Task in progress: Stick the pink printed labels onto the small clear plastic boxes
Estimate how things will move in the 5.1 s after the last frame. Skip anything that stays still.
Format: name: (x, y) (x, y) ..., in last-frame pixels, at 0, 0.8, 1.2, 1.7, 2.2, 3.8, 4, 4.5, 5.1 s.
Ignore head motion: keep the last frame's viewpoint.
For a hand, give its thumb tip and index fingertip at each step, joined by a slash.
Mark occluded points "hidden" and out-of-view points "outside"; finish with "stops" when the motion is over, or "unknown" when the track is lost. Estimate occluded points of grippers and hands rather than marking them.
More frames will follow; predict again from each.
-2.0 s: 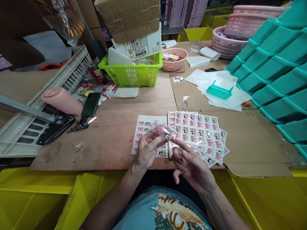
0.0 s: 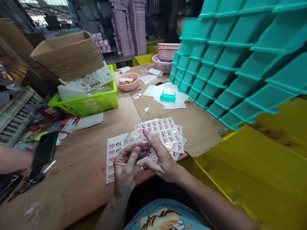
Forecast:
small clear plastic box: (137, 143) (191, 121) (191, 121) (191, 121) (191, 121) (191, 121) (191, 121) (191, 121) hidden
partly used sheet of pink labels: (118, 155) (118, 155) (122, 158) (127, 153) (111, 140) (118, 151) stops
pink printed label: hidden hidden hidden hidden (104, 140) (67, 218) (91, 173) hidden hidden
left hand: (137, 148)/(136, 145) (126, 160)/(123, 149) (115, 145)/(112, 140) (103, 146)/(107, 142) (105, 144)/(107, 142) outside outside (90, 229)/(99, 214) outside
right hand: (141, 162)/(145, 131) (142, 142)/(139, 133) (119, 143)/(119, 131) (114, 136)/(118, 138) (108, 142)/(107, 141) (61, 216)/(69, 206) (90, 171)/(98, 167) (106, 161)/(111, 157) outside

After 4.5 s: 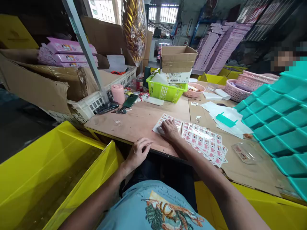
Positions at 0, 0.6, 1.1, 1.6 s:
large open yellow carton: (48, 176) outside outside (28, 209)
left hand: (149, 144)/(154, 142) (72, 212)/(57, 193) outside/(61, 225) outside
right hand: (162, 125)/(163, 126) (139, 140)/(135, 133) (100, 166)/(96, 169) (88, 176)/(89, 169)

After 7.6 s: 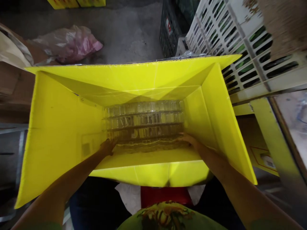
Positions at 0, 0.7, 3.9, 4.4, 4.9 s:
left hand: (113, 154)/(119, 140) (110, 152)/(116, 140) (188, 218)/(187, 203) unknown
right hand: (178, 137)/(179, 135) (177, 138)/(181, 132) outside outside unknown

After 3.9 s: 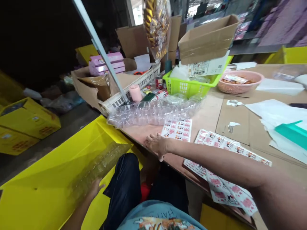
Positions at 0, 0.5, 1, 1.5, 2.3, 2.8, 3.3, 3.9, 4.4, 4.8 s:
partly used sheet of pink labels: (177, 130) (177, 130) (177, 130) (177, 130) (177, 130) (177, 128) (182, 128) (173, 140) (168, 139) (174, 140)
long nested stack of clear plastic boxes: (153, 112) (153, 112) (153, 112) (133, 107) (142, 112) stops
small clear plastic box: hidden hidden hidden (216, 103) (229, 126) hidden hidden (204, 129) stops
small clear plastic box: hidden hidden hidden (221, 102) (236, 128) (242, 135) stops
pink printed label: hidden hidden hidden hidden hidden hidden hidden (163, 138) (161, 145) (179, 145)
right hand: (161, 160)/(147, 146) (159, 161)/(149, 146) (202, 101)/(197, 93) (219, 101)/(226, 95) (229, 133)/(246, 121) (211, 148)/(205, 137) (188, 134)/(188, 139) (181, 156)/(190, 150) (160, 149)/(159, 148) (184, 143)/(184, 146)

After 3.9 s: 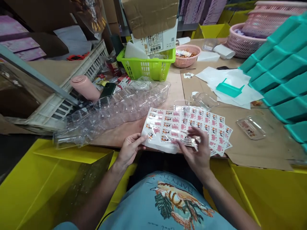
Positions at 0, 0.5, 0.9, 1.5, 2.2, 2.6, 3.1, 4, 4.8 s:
small clear plastic box: (181, 106) (181, 106) (181, 106) (181, 106) (181, 106) (181, 106) (184, 107) (191, 132) (196, 132)
pink printed label: (151, 132) (151, 140) (169, 131) (188, 113) (178, 120) (199, 128) (219, 134) (199, 133) (199, 133)
left hand: (148, 137)/(147, 138) (151, 145)/(154, 144) (142, 137)/(141, 135) (147, 126)/(146, 118) (175, 134)/(181, 120) (206, 153)/(211, 127) (199, 99)/(193, 101) (196, 137)/(193, 126) (198, 138)/(198, 127)
right hand: (177, 142)/(183, 132) (153, 146)/(151, 145) (175, 128)/(174, 131) (192, 113)/(190, 117) (186, 127)/(181, 129) (210, 130)/(204, 130) (227, 137)/(226, 134) (211, 141)/(209, 139) (208, 140)/(205, 140)

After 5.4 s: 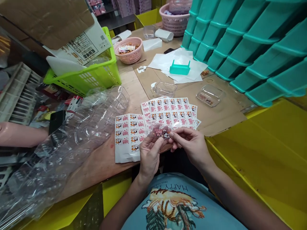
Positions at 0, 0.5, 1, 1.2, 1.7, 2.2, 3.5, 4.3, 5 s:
partly used sheet of pink labels: (130, 137) (130, 137) (130, 137) (130, 137) (130, 137) (130, 137) (122, 151) (122, 146) (113, 156)
small clear plastic box: (160, 133) (164, 131) (217, 120) (223, 120) (214, 104) stops
pink printed label: (161, 134) (166, 133) (216, 123) (223, 122) (215, 113) (209, 107) stops
pink printed label: hidden hidden hidden hidden hidden hidden (127, 161) (149, 126) (146, 129)
left hand: (164, 138)/(160, 127) (173, 141)/(169, 132) (214, 105)/(223, 117) (221, 100)/(226, 113) (182, 119)/(178, 108) (127, 131)/(128, 130) (126, 164)/(128, 158) (117, 161)/(112, 155) (142, 132)/(146, 127)
right hand: (171, 133)/(171, 135) (175, 136)/(183, 128) unknown

